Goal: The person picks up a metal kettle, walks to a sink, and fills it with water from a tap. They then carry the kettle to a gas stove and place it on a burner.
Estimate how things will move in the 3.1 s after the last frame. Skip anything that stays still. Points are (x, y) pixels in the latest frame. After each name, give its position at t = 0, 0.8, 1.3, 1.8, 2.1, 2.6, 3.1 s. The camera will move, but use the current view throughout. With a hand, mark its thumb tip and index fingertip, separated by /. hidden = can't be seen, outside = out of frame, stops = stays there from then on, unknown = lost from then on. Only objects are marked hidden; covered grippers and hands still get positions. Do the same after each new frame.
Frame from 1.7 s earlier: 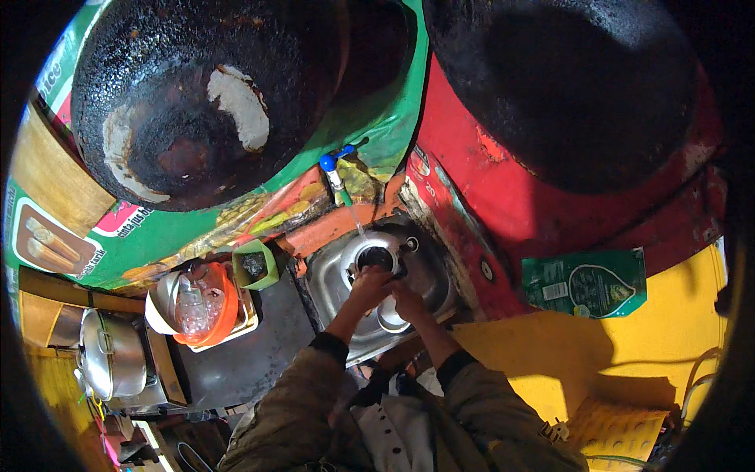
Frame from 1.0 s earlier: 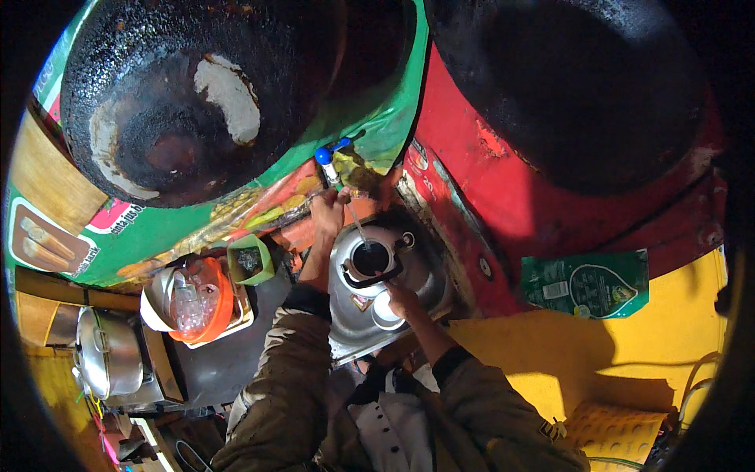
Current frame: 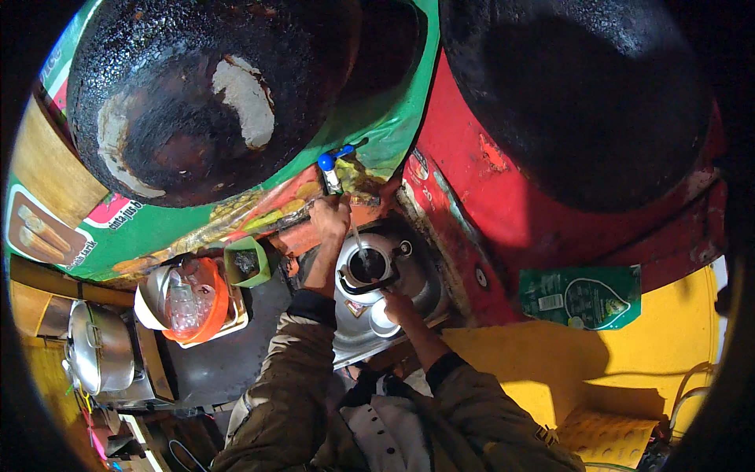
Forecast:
round metal kettle lid with black knob: (383, 319) (387, 323) (402, 317) (407, 309) (394, 317) (377, 326) (392, 309)
left hand: (346, 194)/(342, 202) (349, 198)/(340, 202) (334, 308)/(331, 300) (341, 347)/(339, 339) (343, 344)/(343, 338) (348, 337)/(351, 332) (343, 295)/(363, 299)
right hand: (388, 305)/(376, 284) (391, 307)/(382, 287) (408, 302)/(404, 292) (415, 299)/(416, 289) (401, 305)/(399, 299) (388, 314)/(384, 307) (395, 300)/(390, 290)

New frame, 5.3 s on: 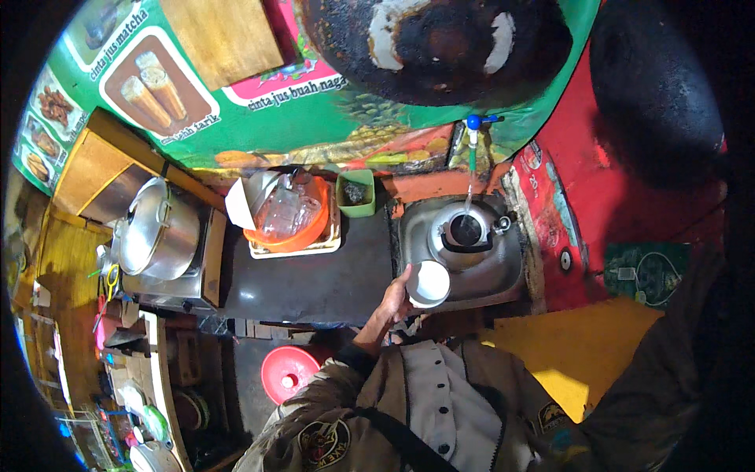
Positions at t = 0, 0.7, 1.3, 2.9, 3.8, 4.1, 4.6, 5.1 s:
round metal kettle lid with black knob: (427, 284) (430, 287) (430, 287) (433, 285) (418, 298) (415, 297) (418, 296) (421, 296)
left hand: (407, 265)/(424, 271) (412, 265)/(431, 271) (413, 267)/(429, 275) (416, 267)/(433, 273) (399, 281)/(415, 283) (394, 282)/(412, 285) unknown

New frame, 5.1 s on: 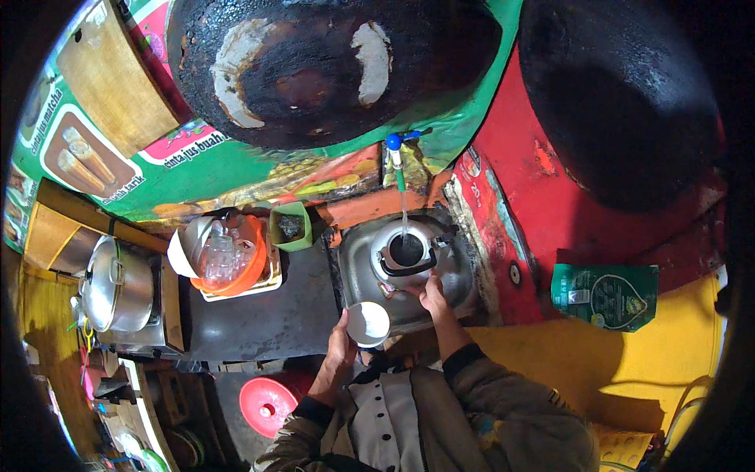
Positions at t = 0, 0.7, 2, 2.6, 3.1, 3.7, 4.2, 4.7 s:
round metal kettle lid with black knob: (367, 324) (363, 326) (388, 299) (374, 299) (434, 277) (449, 273) (454, 270) (468, 267)
left hand: (344, 310)/(363, 309) (340, 313)/(360, 312) (356, 288)/(379, 286) (373, 286)/(382, 281) (392, 302)/(388, 289) (408, 284)/(405, 275) (411, 281)/(408, 273) (404, 300)/(393, 283)
right hand: (433, 271)/(426, 268) (446, 251)/(461, 237) (400, 289)/(387, 289) (376, 302)/(382, 288) (438, 274)/(444, 269) (459, 271)/(461, 271) (465, 265)/(466, 265) (479, 260)/(478, 263)

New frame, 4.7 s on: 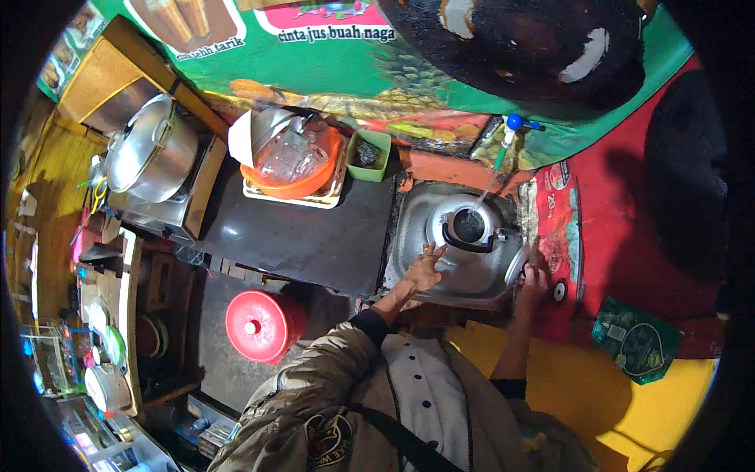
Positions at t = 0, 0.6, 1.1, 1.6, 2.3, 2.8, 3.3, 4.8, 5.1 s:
left hand: (446, 271)/(442, 251) (423, 276)/(423, 267) (424, 282)/(427, 259) (428, 280)/(429, 269) (425, 281)/(426, 273) stops

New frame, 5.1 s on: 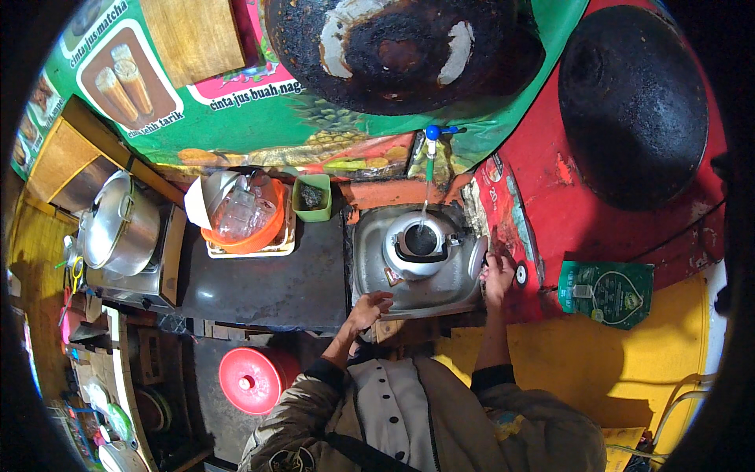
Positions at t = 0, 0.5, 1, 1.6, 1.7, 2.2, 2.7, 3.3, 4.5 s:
left hand: (390, 303)/(391, 297) (387, 302)/(390, 297) (388, 303)/(390, 297) (392, 303)/(393, 294) (394, 298)/(394, 291) (406, 280)/(399, 288) (402, 304)/(405, 294) stops
right hand: (489, 254)/(489, 259) (487, 256)/(487, 259) (489, 257)/(489, 261) (504, 256)/(497, 249) (505, 251)/(496, 247) (494, 241)/(492, 246) stops

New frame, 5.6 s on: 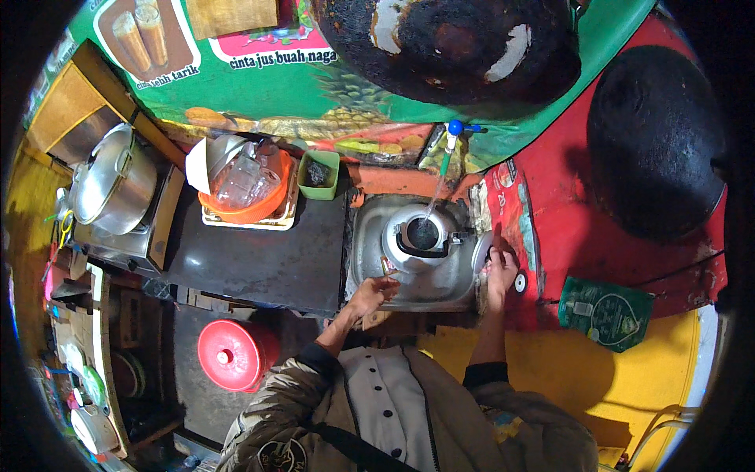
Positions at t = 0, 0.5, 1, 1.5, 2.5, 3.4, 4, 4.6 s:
round metal kettle lid with black knob: (483, 251) (481, 250) (480, 251) (479, 249) (479, 247) (478, 241) (478, 234) (473, 227)
right hand: (494, 248)/(493, 252) (492, 245)/(491, 248) (491, 246)/(491, 249) (490, 245)/(490, 248) (490, 242)/(490, 246) (488, 237)/(488, 240) (488, 230)/(489, 232) (478, 225)/(484, 222)

